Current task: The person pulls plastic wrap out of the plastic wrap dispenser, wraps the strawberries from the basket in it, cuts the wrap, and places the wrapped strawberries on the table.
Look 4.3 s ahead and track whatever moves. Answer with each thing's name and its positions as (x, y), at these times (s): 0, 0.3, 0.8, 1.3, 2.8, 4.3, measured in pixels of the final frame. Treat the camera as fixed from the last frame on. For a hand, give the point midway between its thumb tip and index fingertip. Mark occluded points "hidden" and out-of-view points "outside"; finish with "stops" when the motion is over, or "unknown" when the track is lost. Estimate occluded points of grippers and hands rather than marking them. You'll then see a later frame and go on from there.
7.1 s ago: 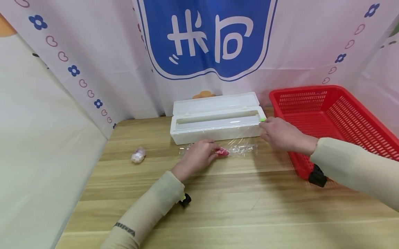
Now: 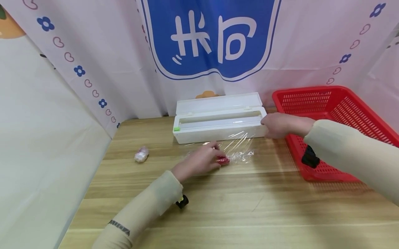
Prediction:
clear plastic wrap sheet: (232, 151) (233, 152) (233, 155) (230, 156) (227, 160) (224, 159)
left hand: (219, 162) (218, 163) (216, 163) (214, 166) (213, 168) (211, 161)
right hand: (260, 132) (248, 134) (224, 164) (218, 168) (217, 165) (215, 160)

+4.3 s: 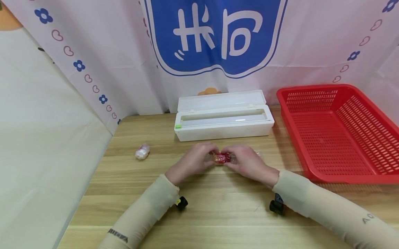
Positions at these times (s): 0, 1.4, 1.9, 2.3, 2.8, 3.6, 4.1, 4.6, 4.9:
red strawberry: (222, 158) (223, 145) (223, 145) (220, 144) (217, 146) (217, 148) (217, 146) stops
clear plastic wrap sheet: (226, 158) (226, 146) (228, 146) (228, 146) (230, 158) (230, 159) (228, 160) stops
left hand: (213, 159) (210, 144) (213, 143) (214, 141) (212, 142) (213, 145) (213, 140) stops
right hand: (217, 159) (218, 149) (217, 147) (216, 145) (220, 137) (216, 145) (218, 145) (216, 150) (215, 150)

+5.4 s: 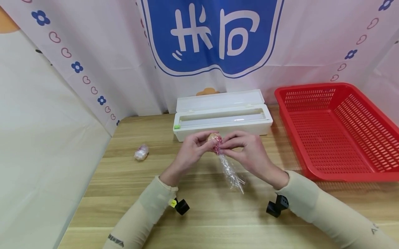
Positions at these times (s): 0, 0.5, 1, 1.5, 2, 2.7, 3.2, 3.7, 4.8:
red strawberry: (216, 142) (216, 142) (213, 142) (212, 137) (214, 141) (219, 150) (219, 149) (219, 152) (224, 147)
clear plastic wrap sheet: (225, 162) (227, 161) (223, 163) (222, 162) (226, 159) (228, 152) (229, 149) (225, 151) (227, 147)
left hand: (212, 137) (213, 137) (213, 139) (209, 135) (213, 138) (220, 149) (222, 149) (220, 152) (220, 148)
right hand: (213, 150) (216, 148) (218, 147) (219, 152) (213, 157) (219, 149) (219, 148) (222, 144) (223, 141)

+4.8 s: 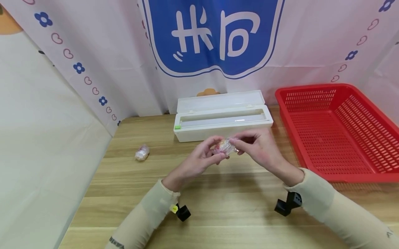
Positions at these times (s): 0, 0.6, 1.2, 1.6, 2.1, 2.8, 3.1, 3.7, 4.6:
left hand: (221, 148) (224, 148) (218, 140) (217, 142) (218, 139) (220, 139) (219, 140) (220, 143) (216, 140)
right hand: (223, 141) (221, 143) (225, 141) (226, 139) (227, 135) (222, 141) (222, 142) (223, 143) (218, 147)

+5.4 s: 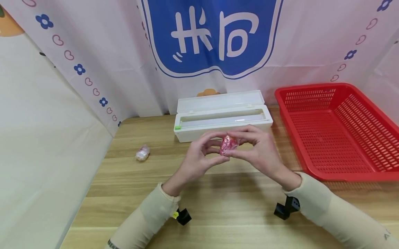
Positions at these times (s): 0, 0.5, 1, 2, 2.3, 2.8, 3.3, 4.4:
red strawberry: (228, 145) (225, 147) (224, 145) (223, 155) (221, 154) (198, 142) (162, 136) (163, 148)
clear plastic wrap sheet: (228, 145) (225, 148) (224, 146) (224, 156) (221, 155) (199, 142) (162, 136) (163, 148)
left hand: (222, 146) (219, 145) (219, 145) (221, 156) (218, 154) (194, 144) (158, 137) (157, 148)
right hand: (221, 142) (224, 142) (224, 138) (221, 149) (219, 148) (228, 127) (248, 122) (252, 129)

